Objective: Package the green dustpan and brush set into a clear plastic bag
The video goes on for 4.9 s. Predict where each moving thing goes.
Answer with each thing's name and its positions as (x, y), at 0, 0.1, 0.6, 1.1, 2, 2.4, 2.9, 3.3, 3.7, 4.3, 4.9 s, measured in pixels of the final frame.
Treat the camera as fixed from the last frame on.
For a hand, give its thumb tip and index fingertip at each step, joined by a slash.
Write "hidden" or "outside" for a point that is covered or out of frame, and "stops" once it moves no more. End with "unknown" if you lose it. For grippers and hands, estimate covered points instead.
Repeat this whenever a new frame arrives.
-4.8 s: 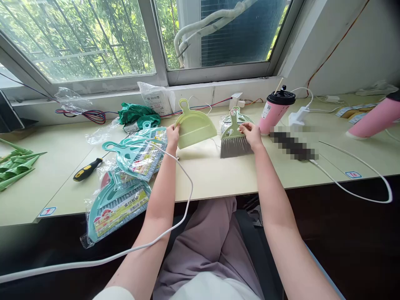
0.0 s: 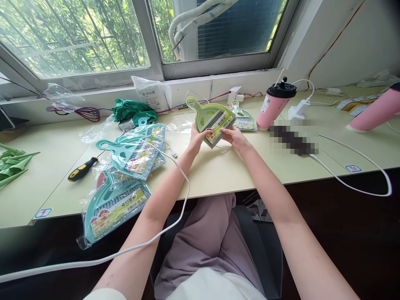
green dustpan: (212, 120) (213, 120) (216, 119) (224, 121) (224, 125) (224, 125) (223, 125) (225, 122) (224, 124) (228, 120) (225, 115)
green hand brush: (212, 121) (213, 121) (216, 120) (223, 121) (224, 125) (223, 125) (222, 125) (225, 122) (223, 124) (228, 120) (225, 115)
colorful label card: (219, 128) (220, 129) (223, 127) (228, 128) (230, 129) (229, 129) (228, 129) (230, 127) (229, 129) (233, 124) (232, 122)
left hand: (211, 131)/(203, 119) (211, 131)/(203, 119) (208, 122)/(207, 119) (194, 133)/(192, 128) (188, 138)/(193, 134) (193, 136)/(195, 131) (198, 134)/(202, 128) (195, 133)/(199, 134) (189, 138)/(191, 132) (195, 135)/(192, 130) (188, 125)/(188, 124)
right hand: (219, 129)/(221, 127) (220, 128)/(221, 127) (221, 126)/(223, 124) (228, 127)/(230, 125) (229, 129)/(232, 127) (228, 129)/(232, 127) (229, 128)/(231, 126) (231, 127)/(233, 125) (229, 128)/(232, 126) (233, 125)/(235, 124) (230, 121)/(234, 120)

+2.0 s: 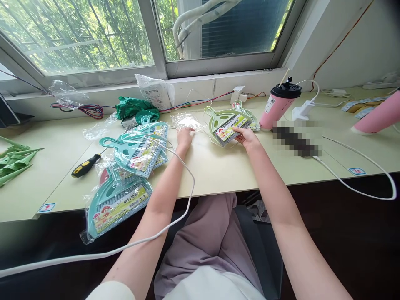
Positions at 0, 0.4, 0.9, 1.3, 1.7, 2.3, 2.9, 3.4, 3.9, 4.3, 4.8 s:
green dustpan: (227, 124) (227, 125) (226, 124) (228, 122) (227, 123) (231, 120) (228, 114) (227, 117) (236, 112) (234, 111) (213, 132)
green hand brush: (226, 124) (226, 125) (225, 124) (227, 122) (226, 123) (230, 120) (228, 114) (227, 117) (235, 112) (233, 111) (212, 132)
colorful label card: (233, 128) (232, 129) (231, 129) (233, 127) (232, 128) (235, 124) (235, 121) (233, 123) (241, 119) (239, 118) (221, 134)
clear plastic bag: (186, 122) (187, 123) (186, 124) (189, 125) (187, 122) (188, 124) (186, 124) (185, 123) (187, 105) (186, 100) (185, 107)
left hand: (190, 137)/(196, 133) (196, 135)/(198, 130) (201, 133)/(205, 127) (197, 132)/(202, 134) (191, 137)/(193, 131) (197, 134)/(195, 129) (191, 124)/(191, 123) (181, 131)/(186, 132) (165, 115)/(168, 114) (177, 119)/(178, 118) (173, 120)/(173, 118)
right hand: (232, 128)/(235, 127) (231, 129)/(234, 127) (232, 128)/(234, 126) (233, 127)/(236, 125) (232, 128)/(234, 126) (236, 125)/(238, 124) (233, 120)/(237, 119) (232, 123)/(235, 121) (238, 117)/(243, 119) (237, 117)/(242, 117) (220, 132)/(223, 128)

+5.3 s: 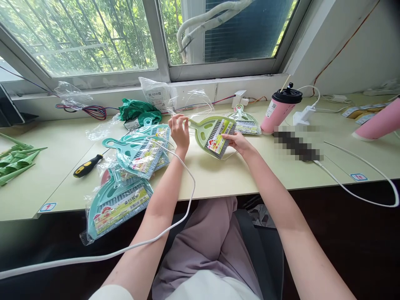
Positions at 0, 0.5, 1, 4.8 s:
green dustpan: (213, 135) (225, 119) (227, 118) (205, 157)
green hand brush: (212, 134) (224, 119) (226, 118) (204, 156)
colorful label card: (221, 137) (229, 127) (231, 125) (215, 153)
clear plastic bag: (191, 103) (197, 93) (203, 94) (196, 162)
left hand: (186, 120)/(188, 120) (206, 119)/(183, 105) (214, 126)/(209, 113) unknown
right hand: (220, 136)/(222, 133) (228, 126)/(230, 125) (231, 125)/(233, 124) (215, 152)/(210, 147)

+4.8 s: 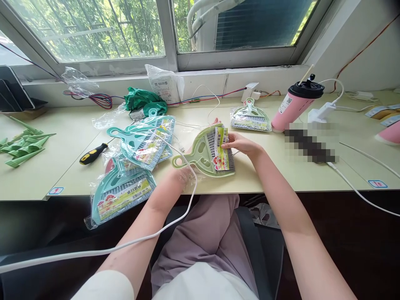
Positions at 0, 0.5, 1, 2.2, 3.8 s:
green dustpan: (209, 152) (221, 119) (232, 112) (247, 106) (223, 114)
green hand brush: (209, 151) (220, 119) (231, 112) (246, 105) (222, 114)
colorful label card: (221, 148) (228, 126) (236, 121) (248, 118) (228, 122)
clear plastic bag: (200, 157) (219, 108) (229, 103) (245, 102) (224, 112)
right hand: (220, 147)/(215, 142) (228, 126)/(230, 122) (237, 119)/(240, 119) (254, 113)/(253, 114) (233, 121)/(234, 119)

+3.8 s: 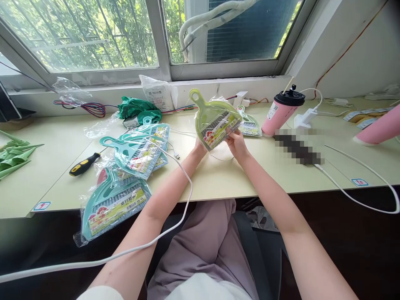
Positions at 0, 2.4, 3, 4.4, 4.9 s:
green dustpan: (216, 122) (211, 123) (219, 125) (225, 124) (221, 122)
green hand brush: (215, 122) (211, 123) (219, 125) (225, 124) (221, 122)
clear plastic bag: (216, 120) (212, 124) (219, 126) (225, 125) (221, 124)
right hand: (225, 128)/(226, 126) (232, 124)/(236, 124) (238, 123)/(240, 123) (241, 123)/(240, 131) (239, 122)/(237, 129)

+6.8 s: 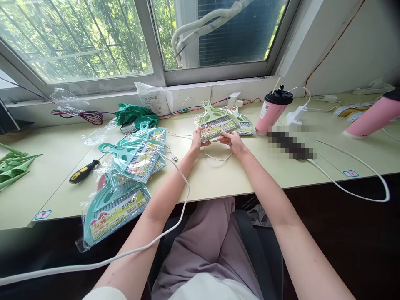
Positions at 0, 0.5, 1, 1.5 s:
green dustpan: (217, 122) (238, 122) stops
green hand brush: (216, 122) (238, 121) stops
colorful label card: (219, 128) (238, 127) (237, 130) (238, 131)
clear plastic bag: (217, 122) (238, 123) stops
left hand: (199, 126)/(203, 129) (191, 127)/(201, 130) (202, 131)/(206, 135) (167, 140)/(166, 136)
right hand: (219, 131)/(224, 133) (237, 129)/(240, 130) (240, 129)/(236, 137) (235, 130)/(232, 137)

